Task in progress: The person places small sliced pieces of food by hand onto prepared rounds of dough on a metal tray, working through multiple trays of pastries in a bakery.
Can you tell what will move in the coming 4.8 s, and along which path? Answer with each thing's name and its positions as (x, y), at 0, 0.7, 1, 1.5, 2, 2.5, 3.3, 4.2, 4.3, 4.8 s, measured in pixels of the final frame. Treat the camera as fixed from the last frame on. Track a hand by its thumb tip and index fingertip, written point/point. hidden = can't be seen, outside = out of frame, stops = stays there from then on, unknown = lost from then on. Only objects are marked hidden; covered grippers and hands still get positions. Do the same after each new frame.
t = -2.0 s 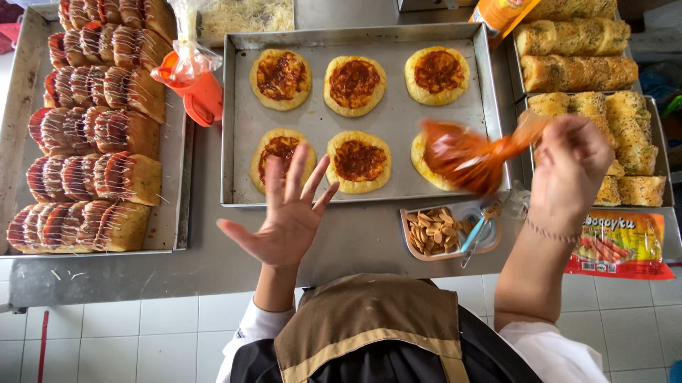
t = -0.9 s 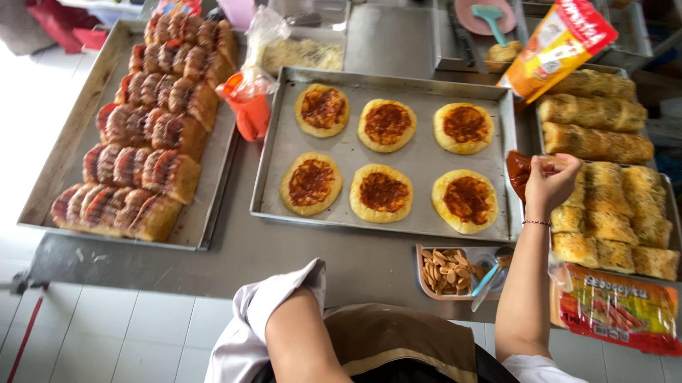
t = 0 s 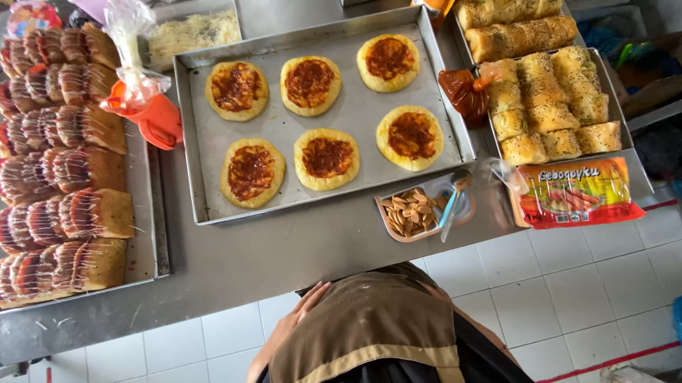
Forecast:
left hand: (312, 307)/(323, 288) (353, 274)/(363, 254) (392, 212)/(384, 201) (394, 221)/(398, 204) (402, 208)/(402, 200) (394, 143)/(390, 140) (396, 109)/(385, 90) (390, 176)/(387, 169) (389, 176)/(386, 170) (389, 183)/(387, 176)
right hand: (447, 300)/(441, 293) (413, 219)/(415, 197) (404, 219)/(408, 203) (414, 220)/(409, 209) (407, 142)/(408, 136) (417, 142)/(416, 138) (414, 127)/(421, 112) (412, 116)/(412, 99) (413, 115)/(414, 101) (407, 125)/(411, 118)

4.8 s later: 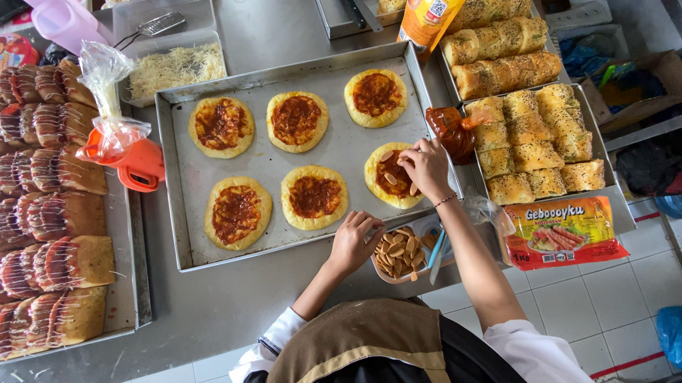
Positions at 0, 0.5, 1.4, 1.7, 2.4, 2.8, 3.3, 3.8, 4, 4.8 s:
left hand: (382, 232)/(380, 225) (381, 244)/(381, 237) (384, 251)/(385, 236) (389, 257)/(387, 246) (388, 248)/(386, 243) (375, 185)/(371, 184) (383, 164)/(373, 162) (374, 166)/(368, 162) (376, 173)/(371, 167) (363, 236)/(361, 230)
right hand: (400, 164)/(404, 158) (411, 198)/(415, 193) (400, 244)/(399, 237) (416, 196)/(417, 192) (397, 158)/(397, 157) (422, 153)/(422, 143) (429, 179)/(433, 158) (398, 191)/(400, 171) (404, 189)/(417, 172) (395, 247)/(402, 241)

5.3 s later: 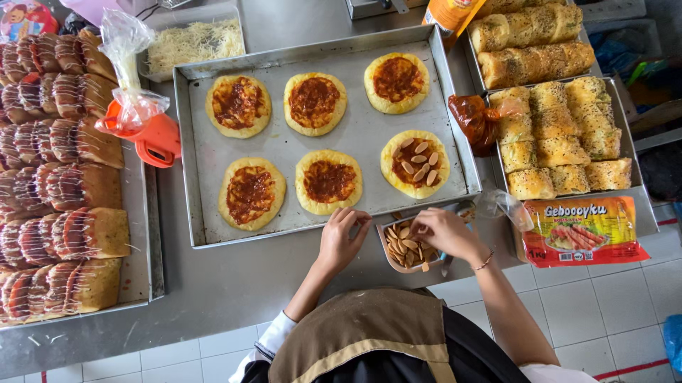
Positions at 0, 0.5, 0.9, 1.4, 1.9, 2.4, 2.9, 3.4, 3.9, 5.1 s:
left hand: (368, 223)/(366, 218) (374, 233)/(373, 229) (376, 227)/(377, 220) (392, 219)/(390, 223) (369, 227)/(372, 220) (311, 183)/(299, 177) (385, 262)/(382, 258) (397, 260)/(395, 243) (400, 258)/(407, 238) (326, 181)/(319, 166)
right hand: (412, 238)/(414, 233) (399, 178)/(405, 177) (399, 219)/(414, 216) (409, 210)/(411, 212) (404, 220)/(408, 227) (395, 220)/(403, 219) (377, 218)/(382, 216) (397, 199)/(402, 190) (412, 263)/(423, 236) (410, 257)/(416, 243)

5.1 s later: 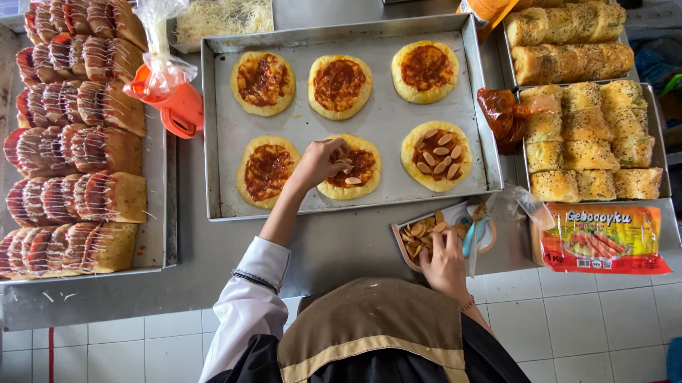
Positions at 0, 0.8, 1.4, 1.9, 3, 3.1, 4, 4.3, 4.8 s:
left hand: (349, 166)/(343, 150) (335, 147)/(334, 139) (334, 149)/(334, 146) (332, 141)/(333, 135) (357, 147)/(359, 139) (362, 154)/(361, 146) (346, 162)/(344, 153) (323, 160)/(322, 153) (320, 156)/(312, 145)
right hand: (424, 250)/(432, 237) (449, 235)/(445, 234) (448, 230)/(444, 229) (431, 201)/(427, 199) (408, 174)/(403, 172) (407, 173)/(402, 172) (367, 147)/(364, 146) (375, 142)/(373, 140) (368, 150)/(370, 148)

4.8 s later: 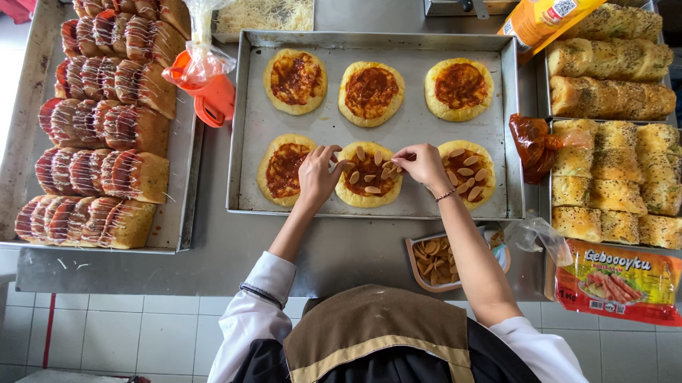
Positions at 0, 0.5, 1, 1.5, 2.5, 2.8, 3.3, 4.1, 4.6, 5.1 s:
left hand: (346, 162)/(339, 151) (347, 167)/(343, 160) (379, 203)/(378, 194) (381, 210)/(379, 205) (359, 193)/(359, 183) (345, 179)/(339, 166) (259, 187)/(247, 177) (378, 218)/(376, 206) (433, 246)/(444, 226) (438, 252)/(454, 236)
right hand: (393, 160)/(395, 158) (403, 161)/(404, 159) (400, 172)/(401, 169) (401, 171)/(411, 167) (419, 195)/(418, 190) (418, 198)/(420, 194) (292, 180)/(291, 170) (445, 237)/(449, 228) (429, 263)/(457, 242) (431, 262)/(454, 247)

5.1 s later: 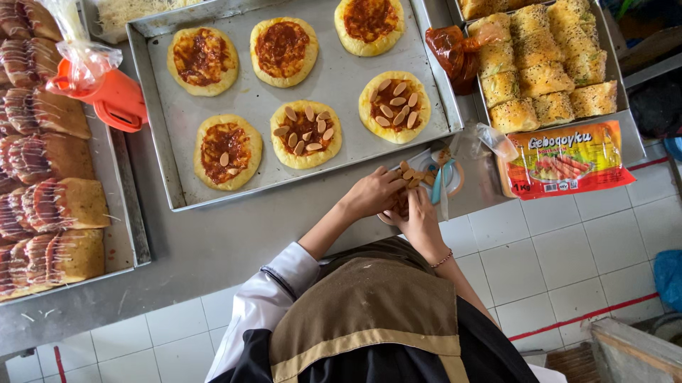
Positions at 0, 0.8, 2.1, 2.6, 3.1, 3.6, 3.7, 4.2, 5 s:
left hand: (393, 200)/(403, 181) (377, 181)/(376, 172) (170, 147)/(167, 144) (173, 160)/(167, 155) (182, 168)/(177, 159) (184, 167)/(179, 160) (177, 168)/(171, 161) (169, 169)/(160, 169) (172, 158)/(167, 155)
right hand: (387, 212)/(404, 191) (386, 206)/(393, 190) (203, 129)/(197, 126) (193, 149)/(185, 147) (188, 142)/(178, 146) (167, 140)/(147, 141) (161, 134)/(143, 130) (189, 128)/(189, 118) (182, 151)/(180, 141)

